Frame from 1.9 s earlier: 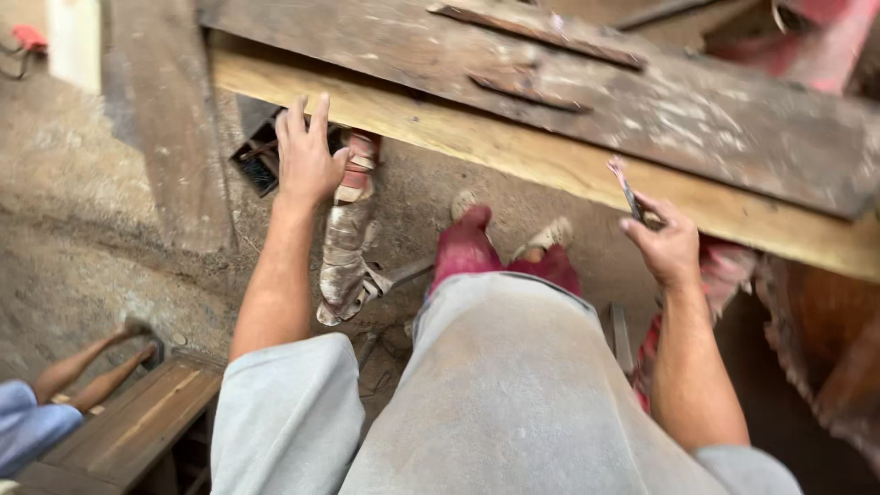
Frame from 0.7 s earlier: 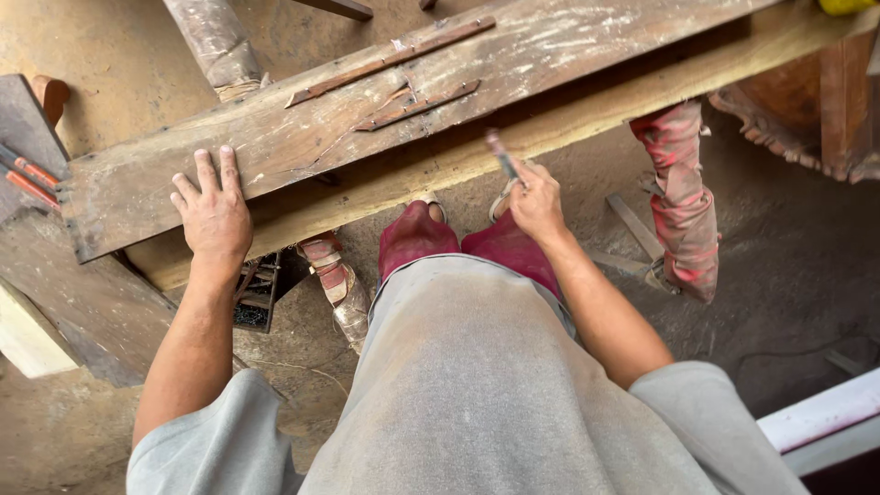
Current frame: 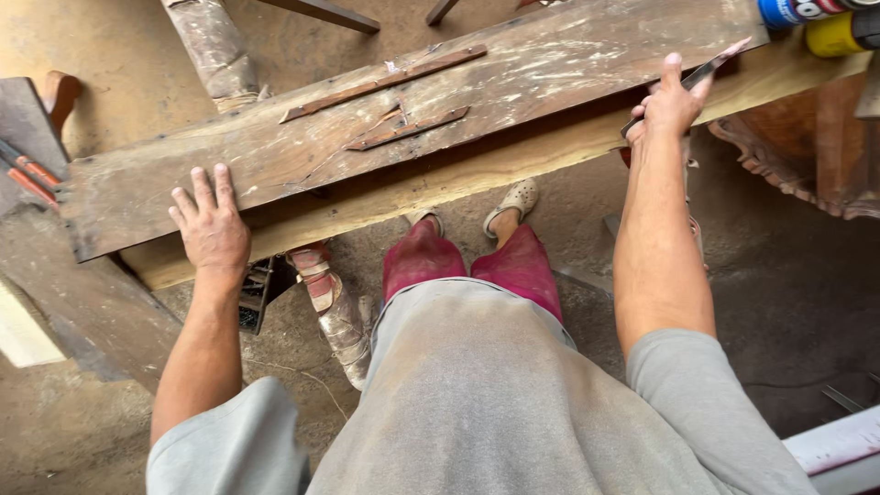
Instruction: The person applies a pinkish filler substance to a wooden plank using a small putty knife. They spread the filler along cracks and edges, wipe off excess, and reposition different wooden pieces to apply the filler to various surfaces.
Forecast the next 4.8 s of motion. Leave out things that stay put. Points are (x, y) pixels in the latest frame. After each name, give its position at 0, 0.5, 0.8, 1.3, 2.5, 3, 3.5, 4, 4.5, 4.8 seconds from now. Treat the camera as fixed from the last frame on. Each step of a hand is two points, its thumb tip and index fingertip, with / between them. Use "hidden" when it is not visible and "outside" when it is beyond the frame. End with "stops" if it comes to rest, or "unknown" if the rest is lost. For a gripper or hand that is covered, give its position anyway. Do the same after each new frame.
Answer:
long dark weathered plank: (410, 110) (409, 108) (429, 123) (417, 139) (401, 144) stops
small putty knife: (696, 77) (732, 31) (780, 15) (715, 59) (492, 162) (488, 157) (459, 161) (472, 159) (508, 165) (542, 132)
left hand: (223, 207)/(219, 166) (187, 187)/(191, 179) (170, 200)/(174, 199) (192, 206)/(188, 201) (190, 199)/(194, 196) (193, 197)/(197, 197) (194, 197)/(197, 195) (186, 196)/(190, 192) (178, 195)/(184, 191) (180, 191)/(182, 190)
right hand: (675, 64)/(704, 69) (689, 36)/(735, 0) (727, 41)/(766, 1) (699, 88)/(725, 35) (508, 186)/(506, 160) (505, 173)/(497, 159) (477, 182)/(469, 167) (497, 184)/(487, 170) (522, 194)/(519, 173) (552, 164)/(552, 140)

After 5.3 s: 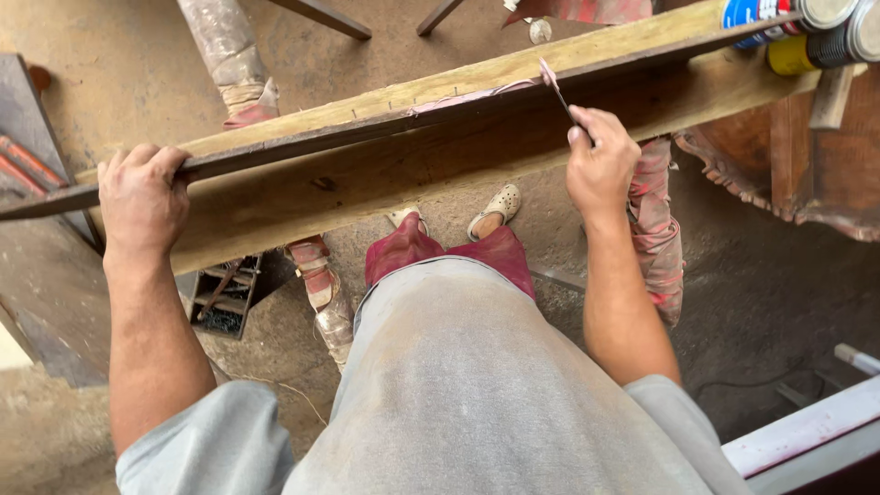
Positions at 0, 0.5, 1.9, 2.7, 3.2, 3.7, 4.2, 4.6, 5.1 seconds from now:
long dark weathered plank: (404, 121) (398, 126) (400, 111) (397, 117) (387, 120) (383, 113) (379, 121) stops
small putty knife: (562, 99) (545, 118) (545, 124) (523, 134) (570, 105) (575, 117) (602, 94) (623, 94) (600, 91)
left hand: (183, 176)/(184, 173) (178, 174)/(182, 173) (170, 171)/(167, 168) (166, 163)/(165, 163) (169, 172)/(164, 169) (164, 170)/(158, 168) (155, 175)/(156, 170) (158, 177)/(152, 174) (155, 182)/(150, 177)
right hand: (578, 129)/(576, 108) (559, 144)/(555, 122) (554, 151)/(555, 130) (543, 162)/(537, 145) (585, 136)/(585, 116) (579, 148)/(585, 128) (616, 126)/(616, 106) (633, 126)/(636, 106) (609, 120)/(612, 100)

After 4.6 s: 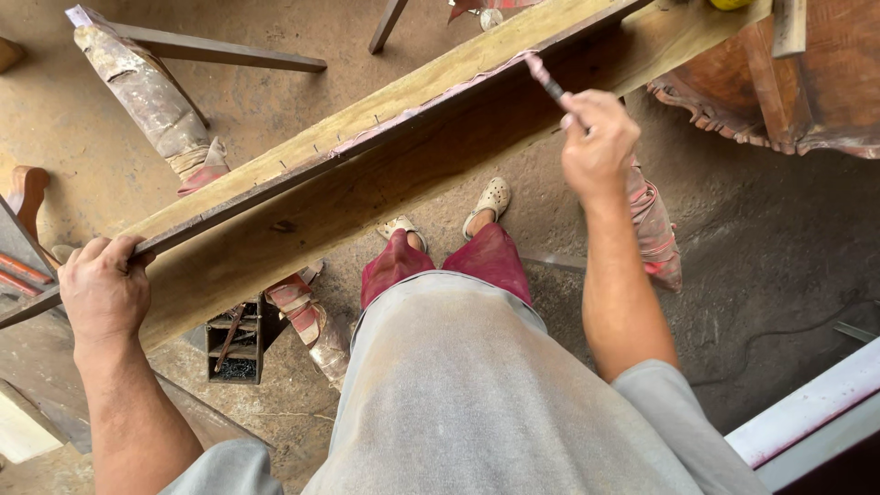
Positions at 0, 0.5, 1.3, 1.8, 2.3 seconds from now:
long dark weathered plank: (335, 157) (335, 159) (329, 150) (348, 154) (311, 173)
small putty knife: (553, 88) (526, 91) (547, 74) (556, 101) (511, 129)
left hand: (144, 256)/(136, 255) (141, 261)/(136, 258) (132, 251)/(132, 246) (153, 233)/(159, 224) (243, 215)/(222, 201)
right hand: (571, 117)/(568, 97) (543, 118)/(539, 98) (548, 105)/(555, 81) (571, 132)/(567, 111) (523, 155)/(520, 136)

